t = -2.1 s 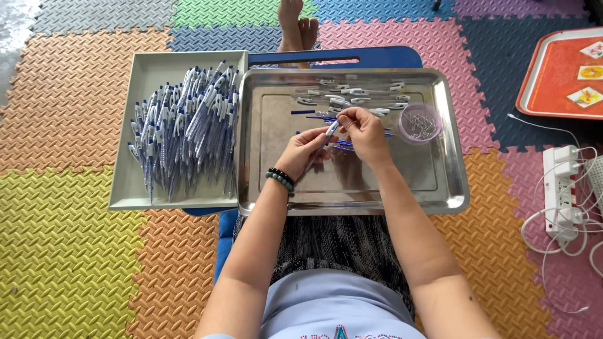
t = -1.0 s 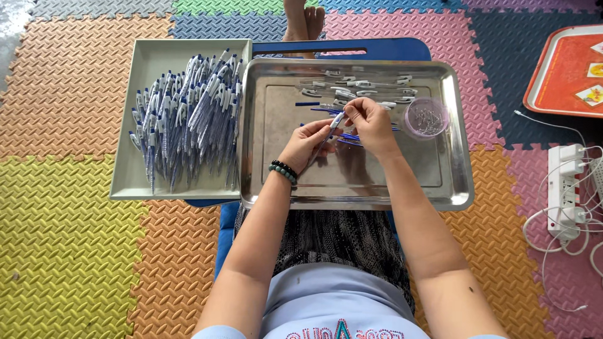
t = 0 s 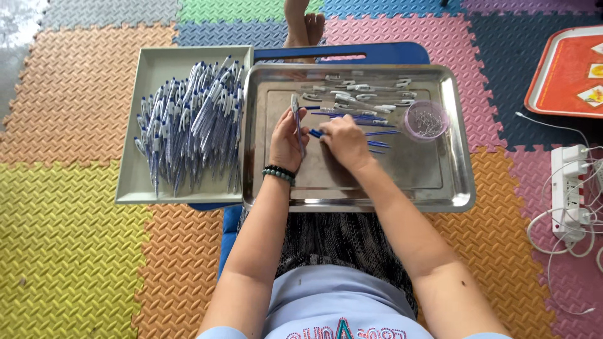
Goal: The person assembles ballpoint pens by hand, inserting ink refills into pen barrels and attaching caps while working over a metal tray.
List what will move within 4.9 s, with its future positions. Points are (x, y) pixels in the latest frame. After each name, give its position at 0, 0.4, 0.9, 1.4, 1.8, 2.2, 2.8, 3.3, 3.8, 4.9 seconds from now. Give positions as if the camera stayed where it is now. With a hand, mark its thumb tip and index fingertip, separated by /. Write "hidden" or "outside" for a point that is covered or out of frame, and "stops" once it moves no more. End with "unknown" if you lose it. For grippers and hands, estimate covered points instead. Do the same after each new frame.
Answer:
clear pen barrel with white clip: (298, 121) (322, 123) (332, 130) (332, 131) (332, 131) (334, 133) (331, 131) stops
short blue pen plunger: (316, 134) (329, 124) (351, 109) (351, 111) (344, 117) (348, 120) (347, 109) (342, 107) (340, 111) hidden
left hand: (292, 113)/(295, 106) (319, 123)/(321, 116) (330, 131)/(333, 125) (330, 131)/(335, 124) (331, 132)/(335, 123) (333, 135)/(338, 127) (330, 131)/(335, 123) stops
right hand: (324, 138)/(322, 131) (339, 126)/(339, 108) (351, 104)/(357, 93) (357, 101)/(361, 94) (347, 117)/(348, 114) (348, 122)/(348, 121) (342, 110)/(341, 99) (342, 105)/(337, 94) (343, 105)/(340, 97) (340, 112)/(341, 114)

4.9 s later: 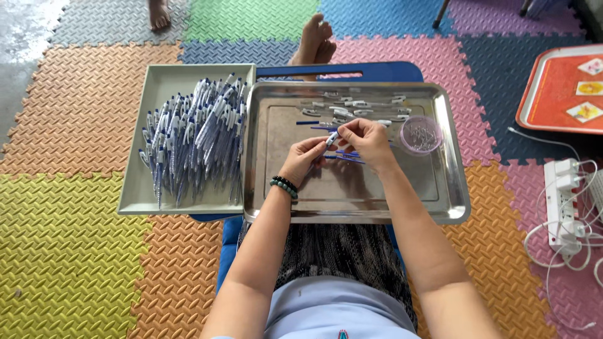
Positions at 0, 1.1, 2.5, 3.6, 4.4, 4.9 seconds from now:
left hand: (326, 143)/(330, 138) (327, 143)/(329, 135) (238, 119)/(237, 113) (322, 145)/(330, 135) (331, 148)/(327, 136) (331, 149)/(328, 138)
right hand: (338, 127)/(340, 129) (348, 137)/(346, 134) (371, 151)/(371, 146) (415, 136)/(418, 134) (422, 122)/(427, 122) (416, 131)/(411, 124)

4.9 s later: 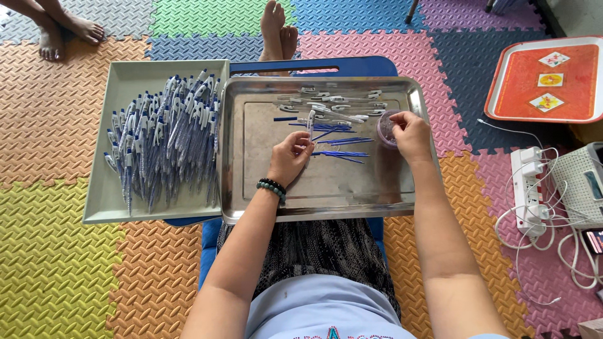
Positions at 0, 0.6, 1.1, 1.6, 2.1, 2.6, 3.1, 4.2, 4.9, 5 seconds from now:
clear pen barrel with white clip: (310, 127) (310, 127) (309, 128) (311, 130) (311, 130) (311, 130) (312, 131) (319, 136) stops
left hand: (312, 146)/(308, 134) (313, 147)/(309, 136) (312, 147)/(309, 136) (310, 148)/(309, 137) (308, 149)/(309, 138) (308, 150)/(309, 138) (309, 150)/(310, 139) (312, 153)/(314, 140) stops
right hand: (394, 125)/(389, 118) (400, 124)/(397, 117) (397, 131)/(410, 128) (401, 125)/(402, 118) (403, 119)/(399, 112) (406, 113)/(404, 104) (405, 122)/(410, 118) (369, 112)/(371, 106) (333, 120)/(336, 117) (330, 123)/(334, 120)

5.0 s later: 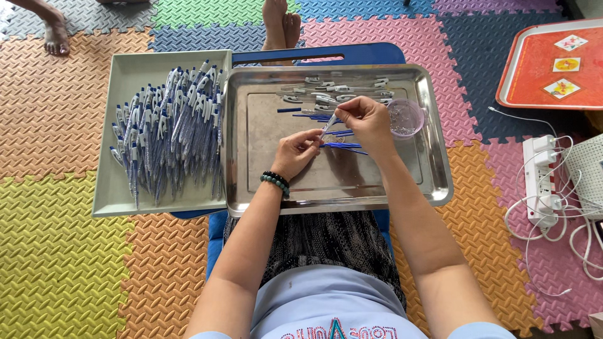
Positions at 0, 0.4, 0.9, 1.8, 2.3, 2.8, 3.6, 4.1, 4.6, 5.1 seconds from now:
clear pen barrel with white clip: (326, 128) (323, 125) (296, 109) (307, 119) (315, 126) (316, 124) (299, 115) (304, 120) (310, 124) (313, 126)
short blue pen plunger: (322, 145) (322, 145) (322, 145) (322, 145) (322, 145) (322, 145) (314, 147) (329, 107) (329, 109) (334, 100)
blue ink refill: hidden hidden (313, 133) (345, 89) (344, 78) (326, 97) hidden hidden hidden hidden
left hand: (318, 143)/(322, 130) (318, 142)/(320, 128) (297, 124)/(298, 113) (305, 128)/(312, 118) (311, 136)/(317, 125) (310, 133)/(315, 122) (298, 124)/(301, 113) (300, 130)/(303, 119) (303, 133)/(309, 123) (306, 136)/(313, 125)
right hand: (334, 111)/(338, 107) (342, 108)/(342, 106) (318, 132)/(323, 131) (343, 92)/(352, 66) (342, 78)/(360, 51) (326, 99)/(329, 85) (318, 139)/(319, 136) (338, 110)/(336, 108) (335, 106)/(338, 105) (342, 94)/(343, 95)

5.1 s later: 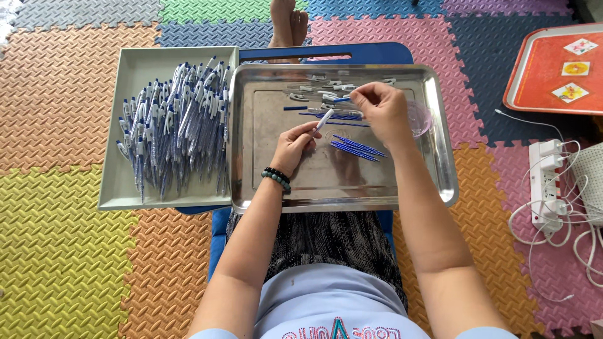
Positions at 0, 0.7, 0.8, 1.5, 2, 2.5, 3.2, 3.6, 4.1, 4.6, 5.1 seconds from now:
clear pen barrel with white clip: (319, 124) (323, 128) (325, 129) (319, 124) (318, 124) (318, 122) (320, 123) (321, 122) (312, 113) (195, 98) hidden
short blue pen plunger: (342, 99) (343, 113) (343, 115) (334, 105) (332, 103) (330, 106) hidden hidden hidden hidden hidden
bunch of blue ink refills: (357, 148) (357, 148) (357, 148) (357, 148) (357, 148) (357, 148) (357, 148) (357, 148) (357, 148) (348, 139) (356, 144)
left hand: (312, 134)/(320, 123) (315, 136)/(322, 125) (316, 137)/(323, 127) (313, 133)/(320, 124) (312, 134)/(319, 122) (312, 133)/(318, 123) (312, 133)/(319, 123) (313, 132)/(319, 123) (307, 125)/(310, 111) (198, 106)/(198, 97) (185, 110)/(175, 99)
right hand: (350, 93)/(351, 94) (348, 103)/(350, 103) (347, 105)/(347, 104) (336, 96)/(337, 92) (335, 94)/(334, 90) (330, 100)/(334, 88) (335, 103)/(335, 103) (333, 102)/(335, 103) (341, 134)/(343, 129) (349, 144)/(352, 135) (357, 116)/(354, 111)

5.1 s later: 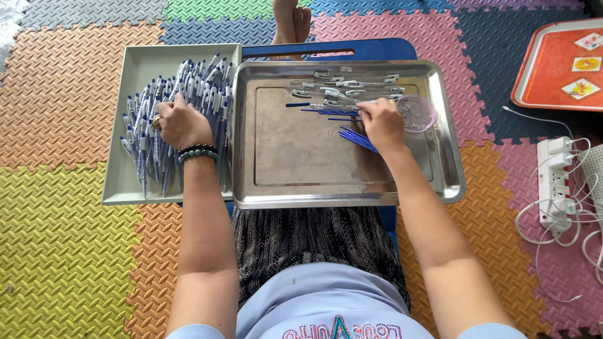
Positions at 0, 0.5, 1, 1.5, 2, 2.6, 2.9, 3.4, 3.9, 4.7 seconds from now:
clear pen barrel with white clip: hidden hidden (330, 121) (286, 104) (299, 109) stops
left hand: (189, 107)/(180, 97) (281, 111)/(283, 102) (321, 131)/(325, 115) (289, 117)/(289, 108) (296, 121)/(299, 113) stops
right hand: (361, 113)/(359, 108) (355, 120)/(357, 116) (339, 119)/(339, 115) (409, 99)/(410, 96) (410, 115)/(413, 108) (411, 109)/(410, 104) (418, 102)/(420, 100) (427, 104)/(428, 99) (414, 101)/(413, 96) (413, 101)/(415, 98)

